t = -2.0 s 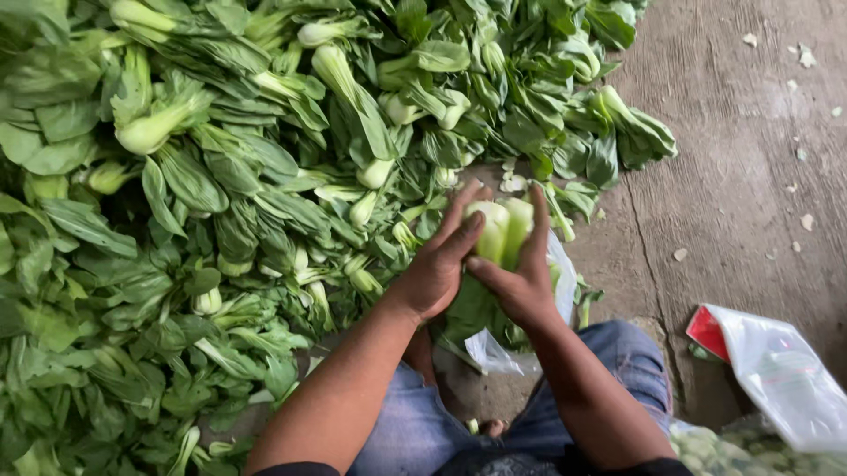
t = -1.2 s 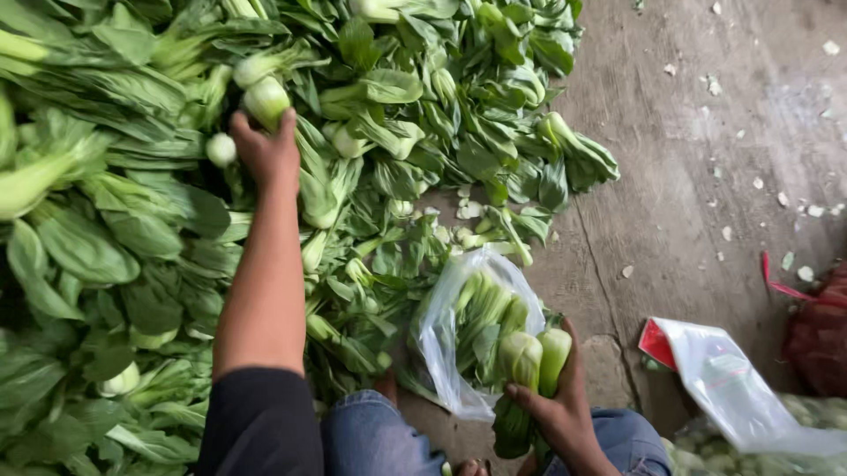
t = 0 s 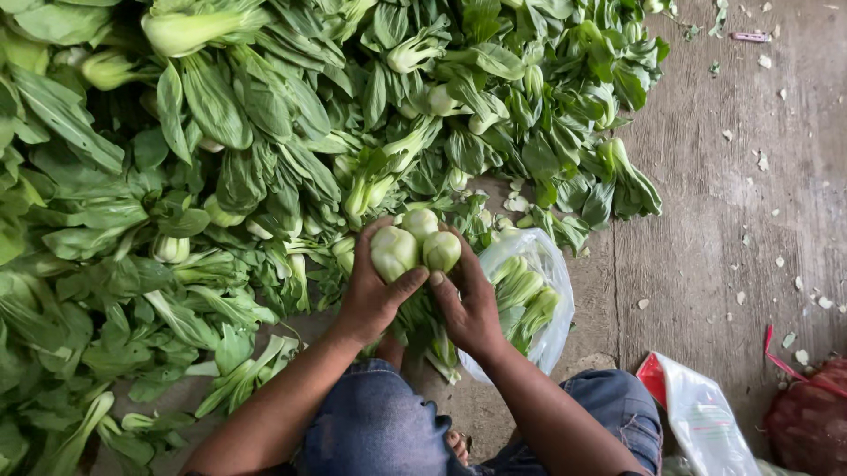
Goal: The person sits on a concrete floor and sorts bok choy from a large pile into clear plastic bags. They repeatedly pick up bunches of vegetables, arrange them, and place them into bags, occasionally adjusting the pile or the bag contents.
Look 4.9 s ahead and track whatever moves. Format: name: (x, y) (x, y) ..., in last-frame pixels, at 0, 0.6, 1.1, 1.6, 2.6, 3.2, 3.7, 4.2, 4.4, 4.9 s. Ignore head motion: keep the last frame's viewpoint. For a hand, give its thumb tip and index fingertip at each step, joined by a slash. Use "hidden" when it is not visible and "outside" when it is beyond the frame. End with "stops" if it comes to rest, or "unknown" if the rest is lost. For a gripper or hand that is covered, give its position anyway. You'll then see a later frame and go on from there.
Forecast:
bunch of bok choy: (416, 254) (558, 309) (561, 334) (501, 325) (499, 386) (517, 393) (514, 328) (399, 323) (408, 311) (421, 330)
single bok choy: (405, 145) (420, 140) (392, 205) (341, 358) (402, 245) hidden hidden hidden hidden hidden
left hand: (421, 270)/(392, 221) (430, 184)/(418, 148) (389, 235)/(363, 180) (357, 343)/(344, 344) (366, 182)/(370, 179) (378, 235)/(381, 214) (380, 288)/(367, 243) (357, 309)/(366, 300) (355, 296)/(371, 287) (387, 297)/(414, 307)
right hand: (431, 283)/(457, 231) (540, 325)/(578, 280) (531, 360)/(590, 302) (484, 362)/(519, 284) (496, 407)/(508, 362) (505, 422)/(521, 363) (493, 373)/(535, 293) (411, 369)/(410, 280) (411, 355)/(413, 277) (415, 346)/(421, 310)

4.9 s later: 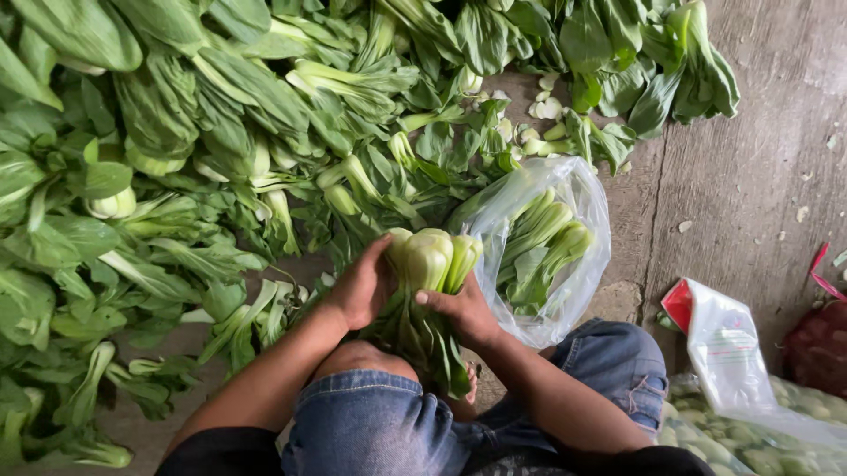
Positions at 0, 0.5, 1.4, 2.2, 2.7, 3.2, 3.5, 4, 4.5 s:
bunch of bok choy: (426, 272) (488, 258) (411, 253) (657, 240) (479, 228) (429, 236) (441, 244) (818, 266) (756, 303)
clear plastic bag of bok choy: (540, 246) (540, 246) (540, 246) (540, 246) (540, 246) (540, 246) (540, 246) (540, 246) (495, 212)
left hand: (385, 235)/(418, 242) (370, 177)/(345, 156) (371, 293)/(362, 199) (357, 198)/(319, 191) (378, 253)/(352, 201) (418, 280)/(385, 190) (416, 298)/(397, 187) (696, 337)/(656, 151) (426, 259)/(423, 248)
right hand: (419, 298)/(425, 248) (482, 285)/(504, 229) (398, 312)/(438, 198) (612, 272)/(643, 227) (447, 255)/(485, 203) (412, 271)/(480, 192) (418, 311)/(490, 192) (663, 297)/(712, 239) (671, 309)/(726, 291)

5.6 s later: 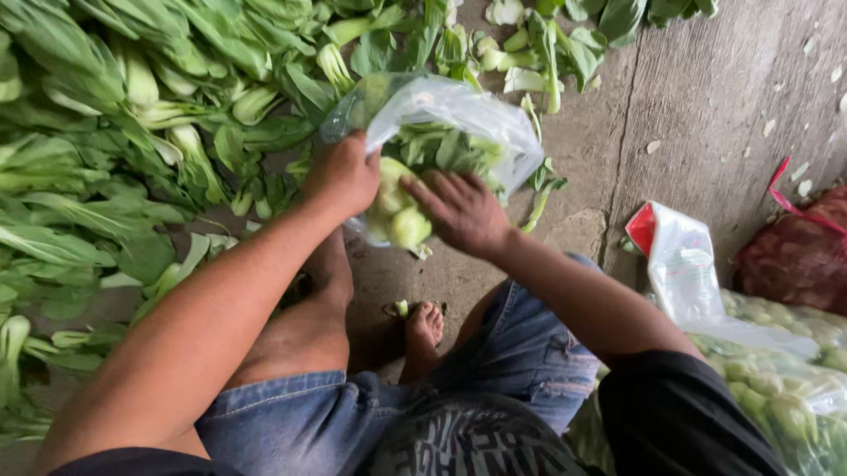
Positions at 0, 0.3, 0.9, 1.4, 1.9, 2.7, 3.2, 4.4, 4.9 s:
bunch of bok choy: (413, 196) (399, 182) (387, 174) (384, 178) (393, 193) (418, 186) (416, 176) (417, 172) (419, 157)
clear plastic bag of bok choy: (437, 143) (434, 146) (423, 146) (426, 149) (420, 152) (425, 148) stops
left hand: (369, 145)/(362, 143) (347, 157)/(341, 149) (330, 192)/(347, 193) (337, 197)/(358, 196) (339, 207)/(349, 216) (385, 211)/(376, 212) (377, 196)/(374, 204) (374, 192)/(365, 176) (395, 181)/(382, 159)
right hand: (433, 209)/(406, 161) (413, 210)/(405, 135) (393, 202)/(391, 134) (374, 203)/(376, 156) (397, 205)/(378, 168) (410, 215)/(395, 174) (405, 228)/(401, 197) (381, 200)/(379, 166) (383, 195)/(373, 161)

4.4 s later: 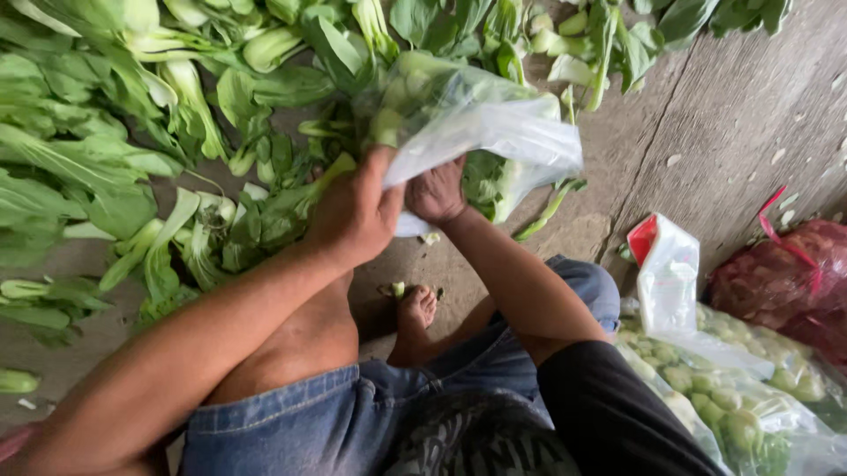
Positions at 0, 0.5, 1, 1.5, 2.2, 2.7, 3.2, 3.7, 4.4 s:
bunch of bok choy: (443, 152) (449, 137) (462, 184) (462, 184) hidden hidden hidden hidden hidden
bunch of bok choy: hidden hidden hidden hidden hidden outside (370, 8) (560, 35) (720, 2)
clear plastic bag of bok choy: (470, 135) (462, 138) (509, 173) (536, 216) (500, 194) (699, 243) stops
left hand: (405, 176)/(397, 156) (428, 165)/(416, 138) (396, 151)/(392, 134) (396, 168)/(399, 164) (388, 117)/(373, 95) outside outside outside outside
right hand: (397, 175)/(400, 138) (399, 170)/(396, 132) (477, 271)/(486, 236) (474, 242)/(464, 208) (411, 186)/(404, 148) (443, 186)/(449, 149) (433, 92)/(447, 36) (508, 56)/outside (647, 22)/outside

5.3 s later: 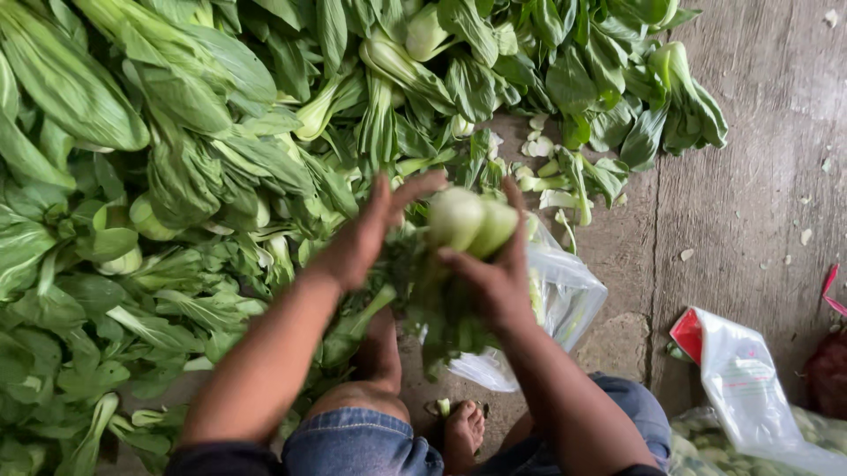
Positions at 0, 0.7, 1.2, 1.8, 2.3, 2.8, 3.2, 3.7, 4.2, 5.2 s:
bunch of bok choy: (466, 238) (516, 214) (402, 266) (596, 264) (455, 219) (513, 198) (728, 207) (598, 220) (453, 219) (705, 250)
left hand: (377, 178)/(408, 165) (350, 255)/(312, 211) (388, 288)/(369, 264) (394, 82)/(348, 68) (427, 263)/(399, 178) (486, 251)/(459, 122) (409, 131)/(400, 103) (402, 175)/(398, 137) (423, 255)/(394, 175) (525, 315)/(500, 173)
right hand: (448, 257)/(513, 182) (468, 232)/(565, 184) (375, 322)/(461, 222) (565, 284)/(673, 219) (441, 287)/(546, 165) (462, 273)/(537, 174) (670, 230)/(745, 178) (550, 246)/(675, 192) (435, 254)/(547, 182) (621, 299)/(732, 207)

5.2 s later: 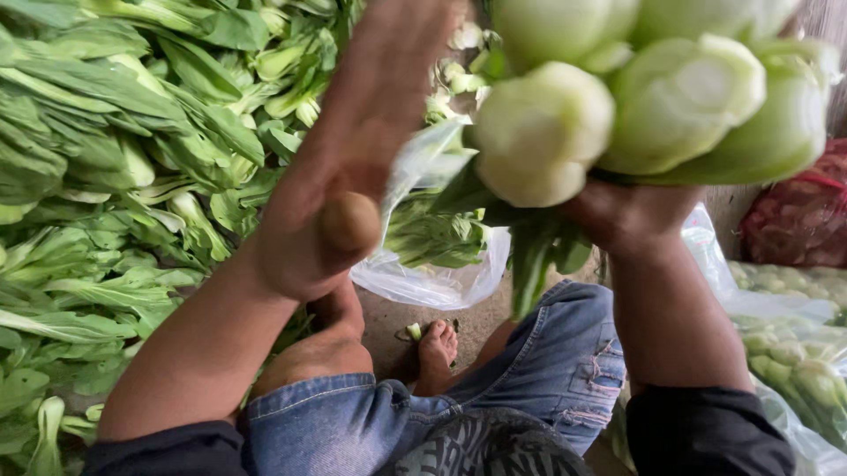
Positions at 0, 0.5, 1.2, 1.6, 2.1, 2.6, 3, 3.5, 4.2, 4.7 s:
bunch of bok choy: (635, 99) (420, 205) (408, 203) (403, 179) (417, 179) (435, 177) (435, 178) (398, 183) (419, 189) (485, 178)
clear plastic bag of bok choy: (434, 225) (421, 209) (419, 208) (418, 205) (443, 199) (463, 194) (452, 189) (442, 196) (459, 198) (462, 193)
left hand: (430, 213)/(383, 39) (356, 188)/(348, 171) (370, 181)/(364, 161) (450, 184)/(436, 150) (368, 172)/(365, 152) (391, 157)/(381, 156) (414, 146)/(405, 135) (456, 150)/(451, 131) (370, 153)/(418, 163) (454, 162)/(423, 141)
right hand: (550, 177)/(664, 39) (436, 239)/(443, 163) (417, 220)/(396, 165) (429, 204)/(409, 157) (439, 200)/(421, 154) (458, 187)/(448, 171) (430, 173)/(415, 141) (399, 174)/(386, 139) (412, 208)/(404, 169) (407, 181)/(415, 151)

